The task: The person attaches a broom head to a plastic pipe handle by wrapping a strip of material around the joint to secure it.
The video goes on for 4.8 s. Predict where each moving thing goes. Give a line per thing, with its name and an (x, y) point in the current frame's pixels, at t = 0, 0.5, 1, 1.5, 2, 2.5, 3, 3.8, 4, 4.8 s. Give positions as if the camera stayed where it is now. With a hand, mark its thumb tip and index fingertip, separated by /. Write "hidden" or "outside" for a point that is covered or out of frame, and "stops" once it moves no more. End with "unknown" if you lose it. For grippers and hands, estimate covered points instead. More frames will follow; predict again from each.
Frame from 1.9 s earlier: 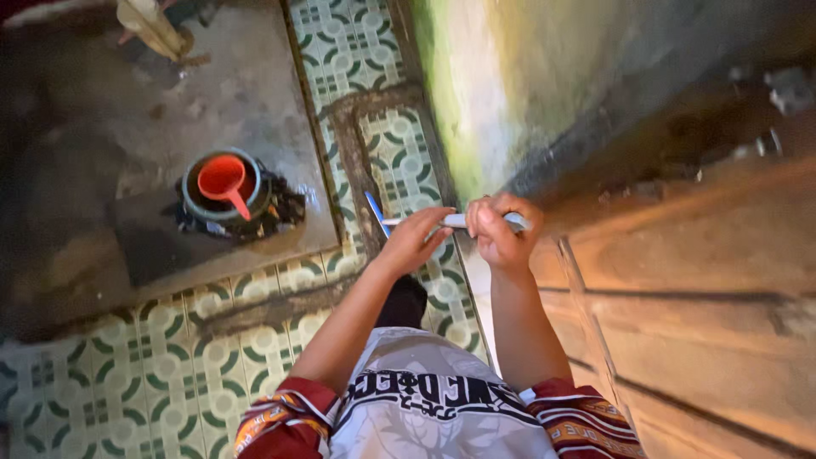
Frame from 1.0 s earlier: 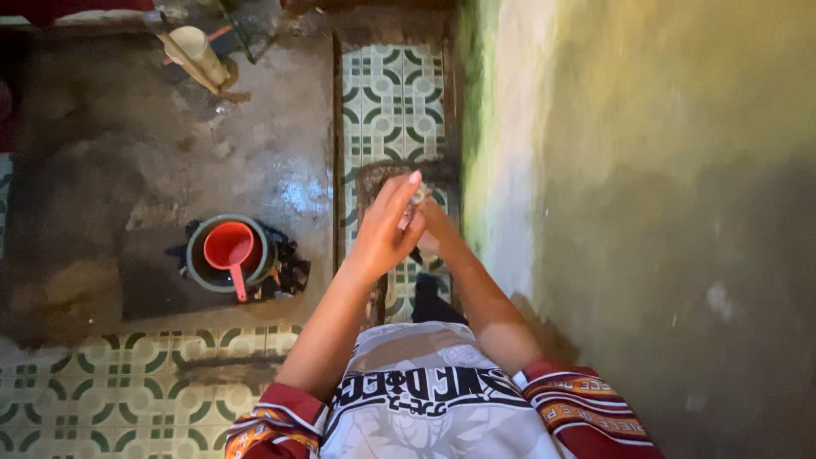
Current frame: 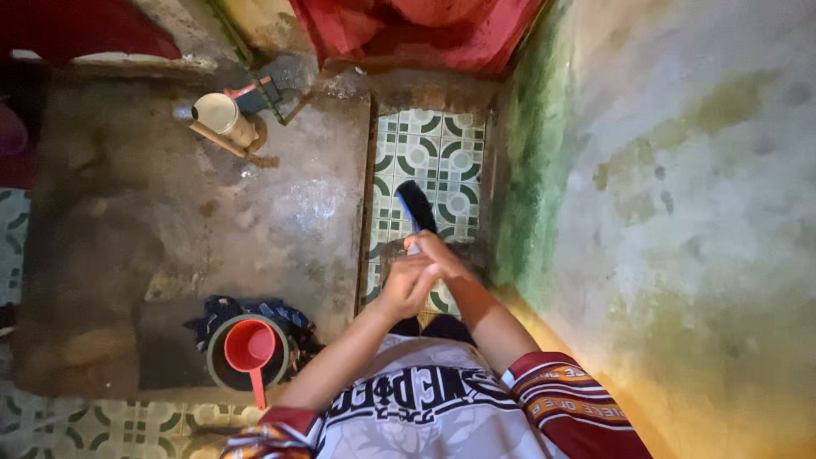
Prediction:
broom with blue head, black bristles and grey handle: (414, 227) (455, 138) (431, 106) (411, 183) (415, 232) (436, 292) (449, 388) outside outside outside
left hand: (434, 267)/(429, 281) (440, 187)/(431, 209) (478, 135)/(468, 158) (469, 191)/(459, 212) (432, 294)/(422, 315) (463, 367)/(446, 385) outside outside outside outside
right hand: (406, 248)/(409, 248) (435, 177)/(436, 169) (436, 157)/(430, 151) (422, 226)/(417, 223) (415, 264)/(411, 259) (427, 304)/(424, 296) (448, 399)/(446, 388) outside outside/(435, 451) outside

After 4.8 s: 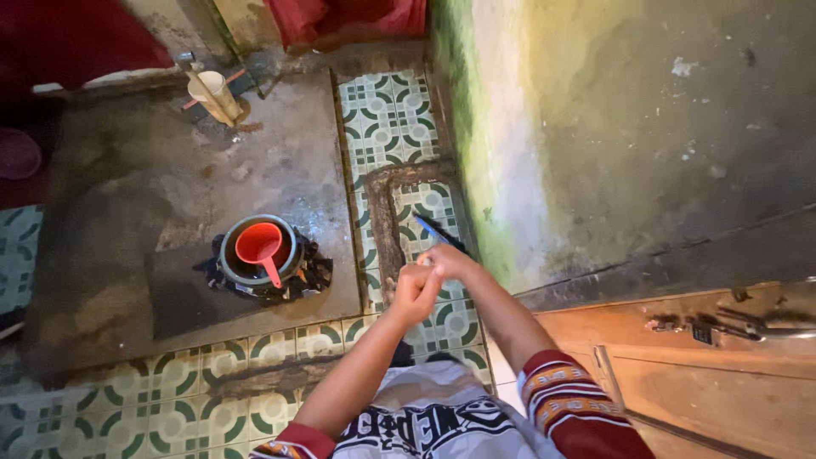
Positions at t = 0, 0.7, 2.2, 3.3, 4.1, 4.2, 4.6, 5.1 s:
broom with blue head, black bristles and grey handle: (435, 242) (458, 339) outside outside outside outside outside outside
left hand: (440, 269)/(427, 290) (470, 407)/(470, 421) outside outside outside outside outside outside
right hand: (426, 279)/(422, 269) (448, 365)/(446, 351) outside outside outside outside outside outside

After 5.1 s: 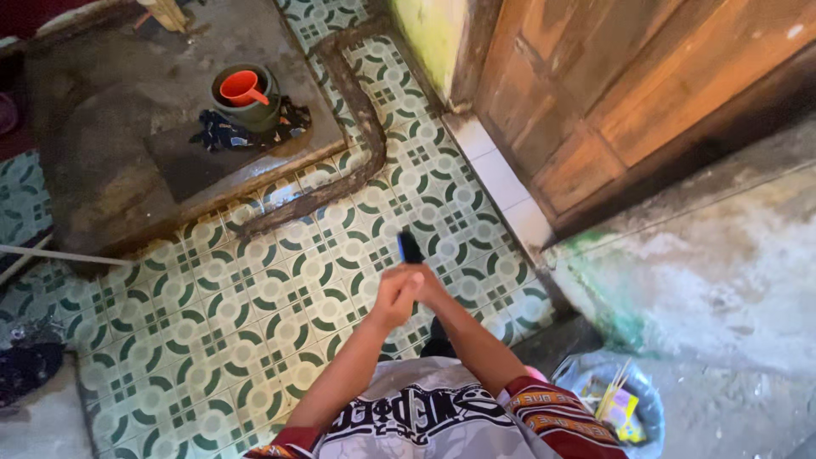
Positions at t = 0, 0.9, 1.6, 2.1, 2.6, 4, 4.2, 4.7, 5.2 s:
broom with blue head, black bristles and grey handle: (405, 255) (393, 281) (378, 300) (381, 302) (179, 316) (152, 240) (104, 197) (131, 178) (67, 190)
left hand: (415, 278)/(414, 289) (383, 344)/(375, 353) (401, 338)/(396, 346) (308, 332)/(307, 352) (166, 361)/(166, 373) (121, 251)/(120, 266) (57, 187)/(56, 207) (71, 189)/(76, 207) outside
right hand: (393, 289)/(392, 282) (397, 311)/(391, 299) (376, 332)/(376, 327) (371, 319)/(371, 313) (230, 342)/(228, 329) (192, 274)/(191, 271) (155, 237)/(152, 231) (163, 219)/(161, 218) (115, 230)/(117, 226)

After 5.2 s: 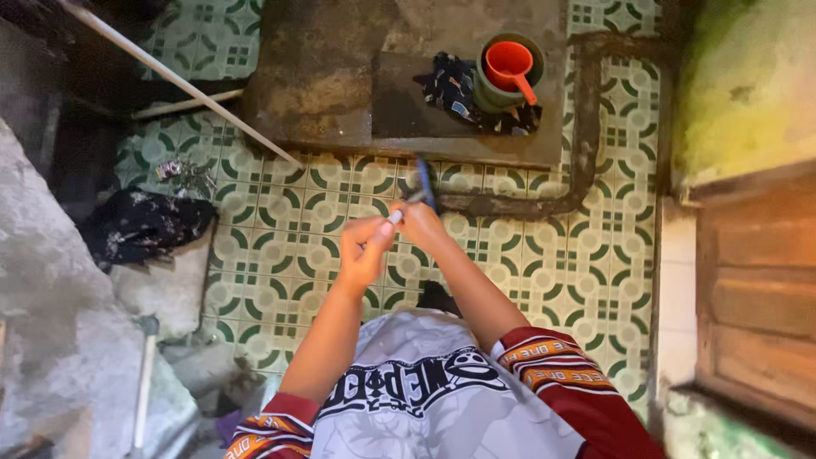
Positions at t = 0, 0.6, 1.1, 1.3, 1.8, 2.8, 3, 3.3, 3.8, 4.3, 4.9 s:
broom with blue head, black bristles and grey handle: (416, 195) (311, 272) (377, 340) (341, 345) (449, 435) (322, 428) (244, 416) (310, 412) (205, 380) (397, 370) (481, 351)
left hand: (386, 229)/(378, 247) (293, 331)/(282, 337) (349, 380)/(339, 384) (363, 430)/(352, 429) outside outside outside outside outside (329, 424)/(313, 428) (464, 445)/(444, 446)
right hand: (395, 220)/(396, 216) (311, 284)/(312, 277) (351, 329)/(353, 323) (348, 344)/(348, 334) (411, 399)/(418, 393) (307, 402)/(312, 397) (279, 398)/(277, 391) (313, 383)/(317, 377) (238, 376)/(241, 366) (373, 356)/(377, 348) (447, 343)/(449, 333)

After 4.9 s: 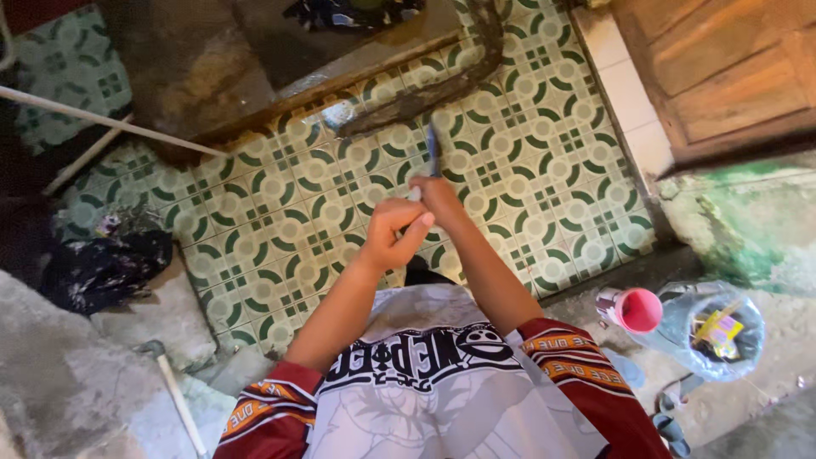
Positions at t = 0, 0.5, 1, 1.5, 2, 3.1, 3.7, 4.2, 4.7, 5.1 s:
broom with blue head, black bristles and grey handle: (430, 166) (405, 183) (514, 110) (472, 31) (516, 43) (647, 104) (661, 120) (730, 43) outside outside
left hand: (427, 218)/(413, 233) (480, 216)/(463, 225) (496, 156)/(473, 163) (554, 41)/(534, 54) (555, 34)/(536, 53) (777, 128)/(749, 142) (748, 133)/(721, 146) (775, 80)/(751, 90) outside outside
right hand: (414, 199)/(412, 191) (419, 209)/(412, 200) (479, 153)/(476, 138) (492, 86)/(477, 81) (479, 100)/(476, 93) (611, 146)/(607, 144) (608, 154)/(601, 152) (657, 98)/(654, 85) (637, 36)/(631, 36) (640, 27)/(637, 19)

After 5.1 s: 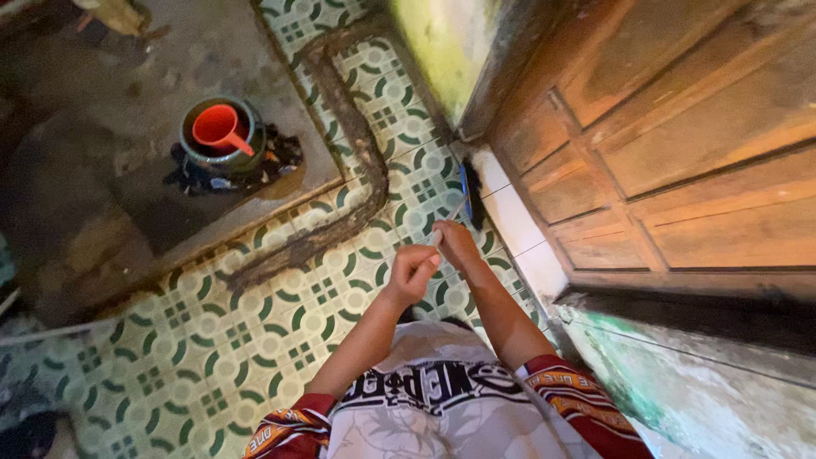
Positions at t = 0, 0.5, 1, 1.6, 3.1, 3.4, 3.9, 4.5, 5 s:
broom with blue head, black bristles and grey handle: (456, 208) (412, 117) (404, 78) (402, 38) outside outside outside outside outside
left hand: (437, 256)/(425, 271) (447, 161)/(434, 176) (443, 56)/(435, 75) (438, 25)/(431, 41) outside outside outside outside outside
right hand: (438, 238)/(434, 230) (417, 156)/(407, 154) (406, 135)/(407, 131) (404, 97)/(403, 98) outside outside outside outside outside

